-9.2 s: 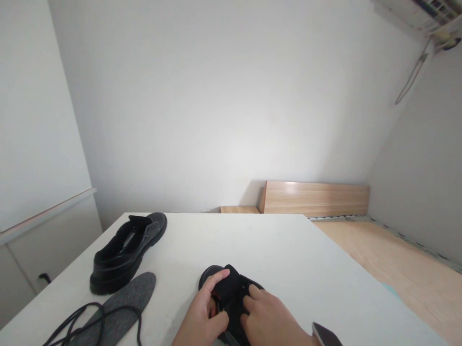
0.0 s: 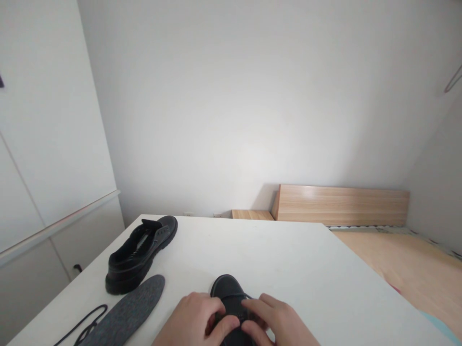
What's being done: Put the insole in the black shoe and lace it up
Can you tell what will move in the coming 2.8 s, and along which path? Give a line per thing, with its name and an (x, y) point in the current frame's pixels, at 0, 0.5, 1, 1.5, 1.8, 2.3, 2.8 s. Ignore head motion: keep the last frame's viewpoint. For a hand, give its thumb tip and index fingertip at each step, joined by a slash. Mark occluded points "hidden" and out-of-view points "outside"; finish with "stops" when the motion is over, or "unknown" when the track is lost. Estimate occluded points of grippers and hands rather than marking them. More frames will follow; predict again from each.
black shoe: (232, 312) (233, 319) (234, 335) (235, 331) outside outside (235, 332)
black shoelace: (235, 297) (236, 296) (237, 295) (238, 292) (255, 285) hidden hidden
left hand: (231, 315)/(225, 327) (223, 308)/(229, 327) (238, 288)/(237, 291) (222, 293)/(225, 286) (224, 270)/(224, 272) (246, 331)/(249, 311) outside/(249, 311)
right hand: (244, 326)/(238, 312) (254, 314)/(239, 316) (235, 296)/(233, 292) (250, 290)/(244, 297) (283, 272)/(282, 273) unknown

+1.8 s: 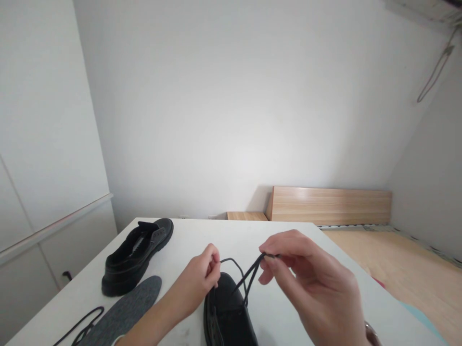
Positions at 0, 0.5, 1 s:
black shoelace: (247, 275) (266, 264) (258, 229)
left hand: (219, 266)/(219, 268) (239, 316)/(242, 302) (244, 335)/(243, 303)
right hand: (269, 257)/(266, 256) (316, 207)/(342, 207) (293, 122)/(308, 153)

